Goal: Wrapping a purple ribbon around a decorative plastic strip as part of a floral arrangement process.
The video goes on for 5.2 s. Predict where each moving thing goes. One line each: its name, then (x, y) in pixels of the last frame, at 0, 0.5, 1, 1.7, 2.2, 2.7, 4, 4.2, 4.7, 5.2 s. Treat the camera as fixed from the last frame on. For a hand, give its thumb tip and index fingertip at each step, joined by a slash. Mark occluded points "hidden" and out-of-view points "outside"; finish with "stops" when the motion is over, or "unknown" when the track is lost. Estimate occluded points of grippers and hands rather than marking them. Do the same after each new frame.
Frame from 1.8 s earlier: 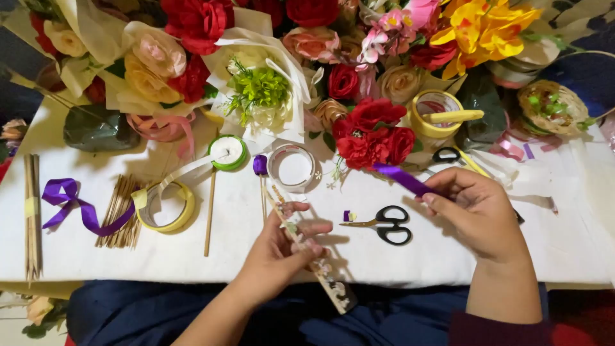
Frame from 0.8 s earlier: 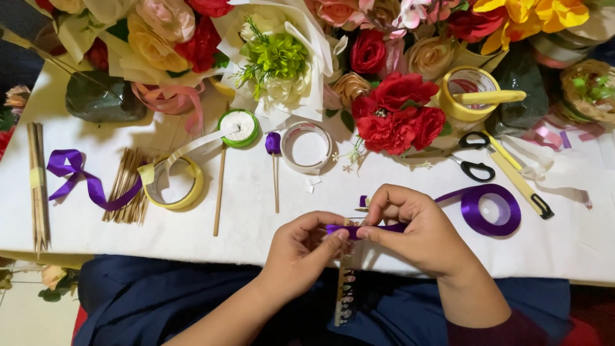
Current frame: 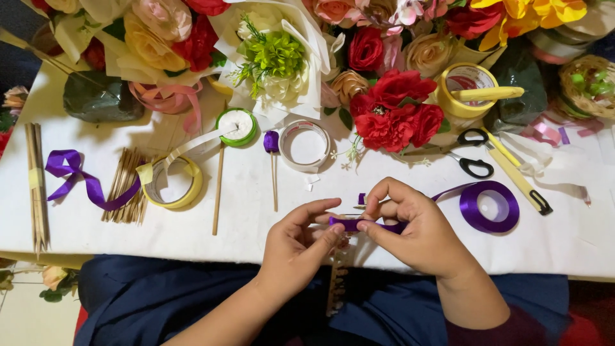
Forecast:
clear plastic strip with cartoon prints: (338, 267) (348, 270) (351, 274) (338, 278) (341, 281) (347, 239) (331, 277) (328, 271) (305, 263) (280, 257)
purple satin ribbon strand: (356, 225) (355, 223) (360, 224) (354, 218) (355, 218) (343, 186) (345, 205) (346, 198) (360, 183) (348, 168)
purple ribbon roll: (489, 207) (489, 207) (489, 207) (489, 207) (489, 207) (489, 207) (489, 207) (489, 207) (478, 198) (475, 192)
left hand: (340, 230)/(339, 204) (338, 225)/(329, 221) (337, 224)/(341, 221) (324, 220)/(329, 213) (324, 225)/(330, 218) (298, 193)/(301, 189) (315, 209)/(322, 206) (307, 201)/(316, 197) (278, 186)/(286, 188) (241, 171)/(244, 181)
right hand: (360, 224)/(370, 215) (360, 222)/(363, 211) (348, 228)/(351, 216) (361, 216)/(356, 203) (362, 213)/(358, 201) (363, 208)/(371, 196) (350, 206)/(350, 203) (362, 206)/(362, 197) (475, 222)/(483, 183) (459, 215)/(475, 172)

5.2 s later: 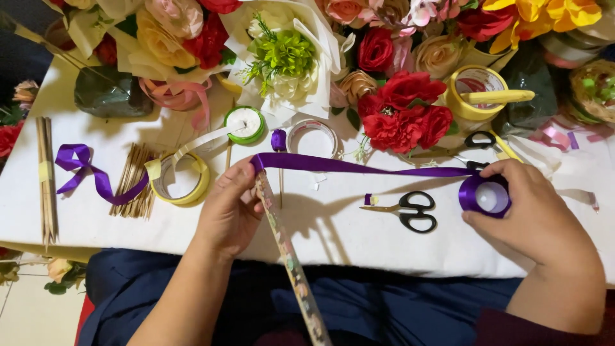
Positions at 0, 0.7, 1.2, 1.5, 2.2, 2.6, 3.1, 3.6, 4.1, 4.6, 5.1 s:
clear plastic strip with cartoon prints: (288, 255) (291, 260) (378, 281) (368, 255) (358, 272) (368, 281) (383, 280) (399, 278) (370, 271) (380, 276) (388, 283)
purple satin ribbon strand: (357, 168) (353, 189) (361, 188) (367, 183) (371, 179) (348, 188) (338, 220) (337, 230) (329, 228) (342, 233) (338, 241)
purple ribbon roll: (485, 195) (495, 196) (503, 193) stops
left hand: (252, 168)/(254, 179) (247, 171)/(252, 169) (320, 215)/(326, 210) (306, 212)/(308, 202) (295, 205)/(300, 199) (321, 224)/(327, 215) (326, 227)/(330, 217) (327, 229)/(328, 216) (321, 219)/(323, 206) (336, 234)/(344, 212) (339, 240)/(345, 236)
right hand: (468, 218)/(485, 174) (510, 224)/(481, 175) (332, 252)/(364, 211) (386, 233)/(371, 209) (489, 215)/(501, 167) (377, 227)/(389, 195) (335, 245)/(340, 236) (332, 254)/(335, 243) (382, 220)/(368, 213) (358, 228)/(361, 233) (348, 245)/(356, 247)

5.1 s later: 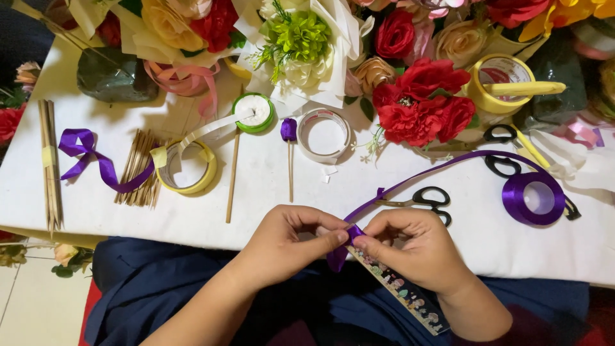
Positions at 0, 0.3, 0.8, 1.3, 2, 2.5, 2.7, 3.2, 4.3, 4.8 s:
clear plastic strip with cartoon prints: (397, 284) (391, 277) (395, 279) (394, 211) (368, 171) (332, 147) (335, 160) (359, 243) (369, 283) (371, 293)
purple satin ribbon strand: (346, 238) (345, 238) (344, 237) (321, 212) (328, 223) (351, 216) (366, 213) (374, 211) (348, 256) (351, 253)
left hand: (347, 237)/(353, 233) (346, 236)/(352, 233) (343, 234)/(351, 229) (307, 195)/(310, 192) (295, 193)/(293, 191) (270, 186)/(268, 187) (282, 184)/(282, 184) (296, 212)/(295, 214) (330, 233)/(331, 234) (334, 245)/(335, 247)
right hand: (356, 243)/(364, 245) (354, 243)/(360, 245) (355, 241)/(358, 240) (313, 273)/(337, 214) (343, 261)/(338, 260) (383, 234)/(390, 203) (402, 236)/(407, 208) (464, 200)/(454, 195) (347, 262)/(366, 263) (357, 246)/(369, 251)

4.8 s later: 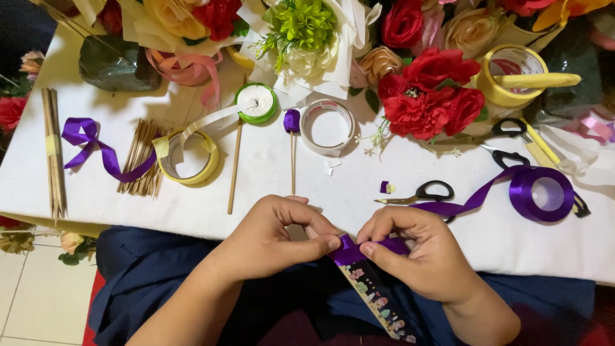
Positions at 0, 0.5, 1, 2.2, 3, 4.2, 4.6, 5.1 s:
clear plastic strip with cartoon prints: (375, 293) (384, 298) (386, 302) (392, 290) (383, 278) (384, 263) stops
purple satin ribbon strand: (356, 252) (357, 252) (357, 260) (365, 242) stops
left hand: (338, 244)/(339, 246) (340, 261)/(352, 219) (347, 260)/(356, 248) (337, 224)/(343, 198) (334, 227)/(340, 221) (337, 226)/(333, 212) stops
right hand: (362, 245)/(374, 250) (365, 251)/(381, 251) (366, 253)/(385, 262) (351, 252)/(371, 260) (355, 247)/(350, 211) (363, 235)/(359, 211) stops

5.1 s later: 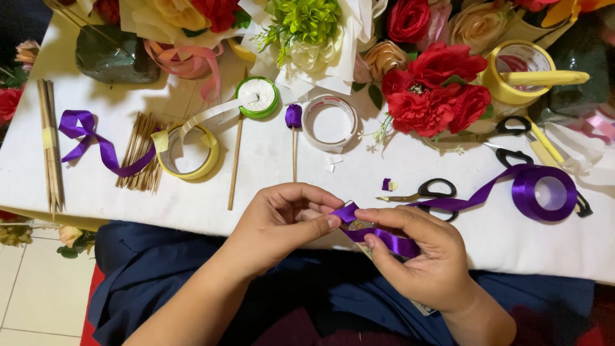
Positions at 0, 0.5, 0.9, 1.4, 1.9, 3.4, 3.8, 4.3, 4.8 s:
clear plastic strip with cartoon prints: (386, 259) (381, 237) (376, 221) (393, 246) (404, 272) (369, 239) (370, 239) (401, 279) (371, 267)
purple satin ribbon strand: (369, 234) (378, 242) (342, 218) (374, 237) (373, 230) (364, 264) (370, 251) (368, 241) (367, 246)
left hand: (337, 224)/(341, 207) (333, 206)/(332, 198) (341, 210)/(340, 203) (345, 219)/(344, 212) (349, 231)/(350, 222) (349, 220)/(346, 218) (347, 230)/(348, 206) (348, 238)/(355, 214) (352, 241)/(366, 226)
right hand: (367, 234)/(362, 211) (357, 232)/(366, 225) (332, 249)/(336, 246) (377, 232)/(381, 235) (386, 222)/(389, 225) (354, 258)/(362, 259) (369, 249)/(377, 246) (381, 233)/(387, 235) (377, 234)/(390, 240)

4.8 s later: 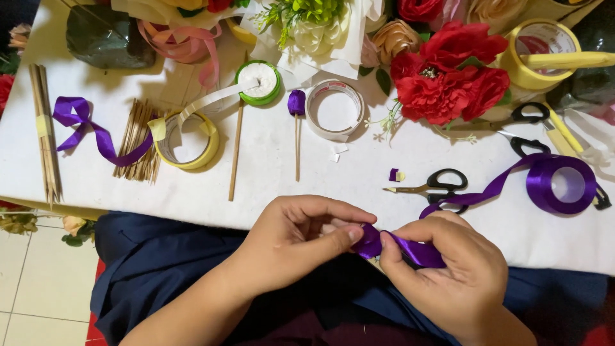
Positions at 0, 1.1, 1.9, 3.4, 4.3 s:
clear plastic strip with cartoon prints: (379, 263) (402, 296) (405, 306) (406, 307) (422, 288)
purple satin ribbon strand: (375, 242) (365, 253) (370, 262) (377, 271) (380, 224)
left hand: (359, 236)/(374, 221) (348, 233)/(361, 220) (354, 253)/(370, 238) (351, 262)/(340, 242) (368, 229)/(362, 220)
right hand: (385, 229)/(399, 235) (372, 259)/(409, 259) (381, 252)/(392, 255) (385, 256)/(362, 299) (376, 222)/(384, 234)

